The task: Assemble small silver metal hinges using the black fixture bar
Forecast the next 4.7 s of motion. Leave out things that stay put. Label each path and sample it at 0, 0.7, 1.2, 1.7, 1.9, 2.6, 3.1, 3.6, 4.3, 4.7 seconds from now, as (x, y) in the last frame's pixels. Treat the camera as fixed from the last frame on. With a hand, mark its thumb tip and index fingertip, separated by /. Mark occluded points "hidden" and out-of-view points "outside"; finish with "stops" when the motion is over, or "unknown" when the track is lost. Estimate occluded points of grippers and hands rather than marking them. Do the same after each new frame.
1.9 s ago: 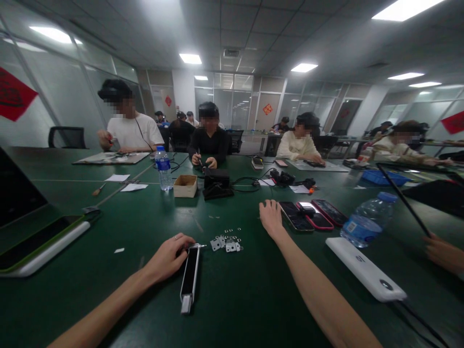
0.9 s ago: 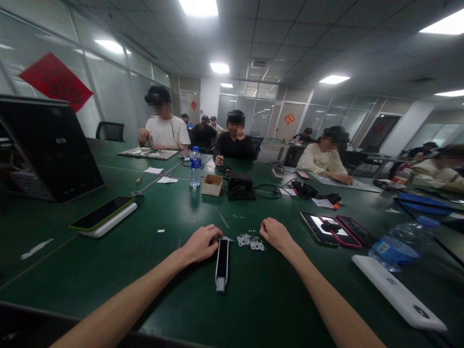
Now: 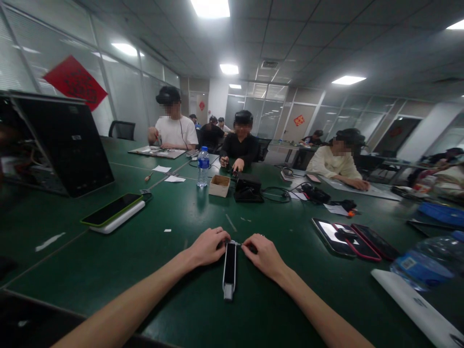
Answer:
left hand: (224, 246)/(230, 244) (224, 245)/(230, 244) (226, 245)/(231, 244) (226, 245)/(232, 244) (226, 245)/(232, 244) (225, 246)/(231, 245) (227, 245)/(232, 244) (228, 244)/(233, 243) (233, 246)/(236, 248) (236, 250)/(237, 251)
right hand: (245, 248)/(244, 250) (241, 248)/(239, 247) (263, 238)/(259, 236) (271, 242)/(267, 242) (269, 243)/(267, 244) (263, 243)/(262, 246) (268, 246)/(266, 246) (267, 240)/(263, 236) (243, 245)/(239, 248) (238, 247)/(240, 244)

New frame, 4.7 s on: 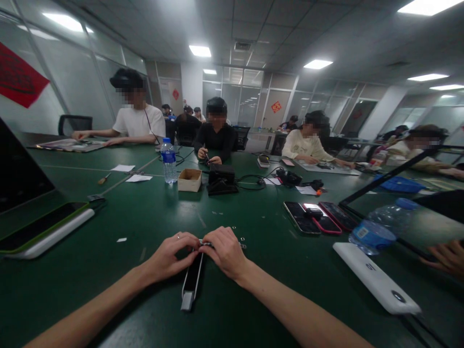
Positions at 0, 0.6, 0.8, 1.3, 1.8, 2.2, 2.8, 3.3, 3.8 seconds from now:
silver metal hinge plate: hidden hidden hidden hidden hidden hidden (215, 243) (213, 243) (224, 227)
left hand: (196, 252)/(200, 252) (188, 243)/(191, 242) stops
right hand: (199, 248)/(203, 244) (212, 245)/(210, 243) (212, 246)/(208, 244) (212, 247)/(206, 243) (208, 247)/(204, 244) (208, 249)/(204, 245) (227, 243)/(219, 237) (222, 248)/(218, 240) (231, 232)/(231, 226)

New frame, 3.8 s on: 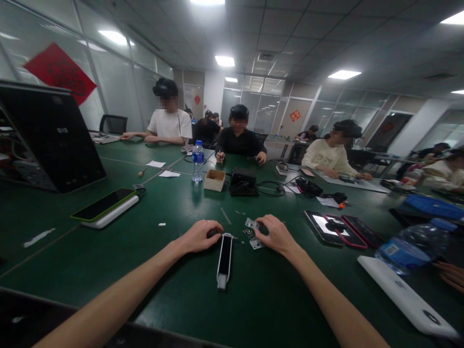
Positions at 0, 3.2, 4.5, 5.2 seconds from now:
silver metal hinge plate: (251, 223) (264, 222) stops
silver metal hinge plate: (257, 243) (277, 227) stops

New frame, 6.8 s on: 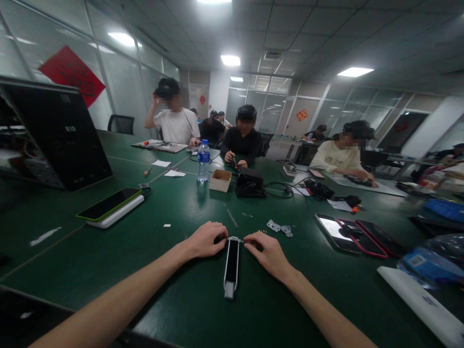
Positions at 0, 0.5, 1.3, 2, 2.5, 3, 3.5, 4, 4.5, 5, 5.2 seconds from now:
left hand: (225, 241)/(227, 241) (224, 241)/(227, 241) (224, 241)/(226, 241) (225, 241)/(226, 241) (225, 241)/(225, 241) (227, 240)/(226, 242) (228, 236)/(229, 233) (234, 241)/(235, 239) (222, 231)/(224, 231) (224, 238)/(227, 238) (225, 237)/(226, 237)
right hand: (247, 244)/(243, 242) (245, 244)/(242, 242) (247, 246)/(242, 242) (243, 244)/(238, 241) (272, 232)/(267, 231) (267, 231)/(267, 233) (269, 229)/(268, 232) (240, 239)/(236, 242) (250, 238)/(249, 238) (248, 243)/(246, 244) (248, 242)/(246, 245)

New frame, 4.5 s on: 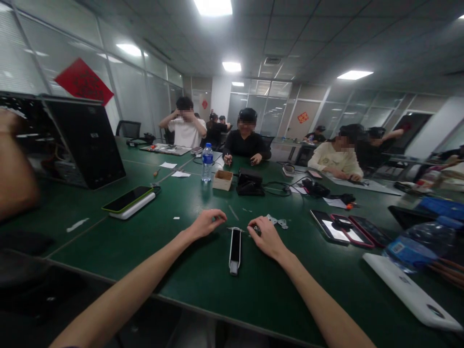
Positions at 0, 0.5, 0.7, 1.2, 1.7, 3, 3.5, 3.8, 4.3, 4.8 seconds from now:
left hand: (225, 220)/(227, 221) (227, 226)/(230, 227) (227, 226)/(228, 226) (230, 229)/(231, 228) (231, 228)/(232, 227) (229, 222)/(229, 225) (230, 223)/(230, 226) (230, 222)/(230, 225) (231, 221)/(233, 217) (233, 222)/(235, 221)
right hand: (249, 226)/(249, 227) (248, 230)/(246, 232) (248, 230)/(246, 233) (247, 229)/(246, 232) (266, 225)/(263, 225) (264, 222)/(263, 228) unknown

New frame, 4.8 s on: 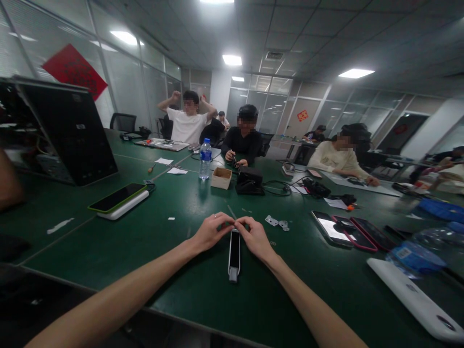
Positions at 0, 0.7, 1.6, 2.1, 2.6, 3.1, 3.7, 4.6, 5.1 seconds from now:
left hand: (232, 226)/(234, 225) (224, 232)/(225, 230) (226, 231)/(227, 231) (226, 232)/(228, 230) (228, 234)/(228, 232) (230, 234)/(229, 231) (230, 232)/(229, 232) (228, 229)/(228, 229) (227, 229)/(225, 230)
right hand: (236, 223)/(234, 226) (246, 235)/(245, 236) (246, 236)/(244, 238) (246, 236)/(244, 238) (245, 235)/(244, 238) (245, 235)/(243, 238) (244, 235)/(243, 235) stops

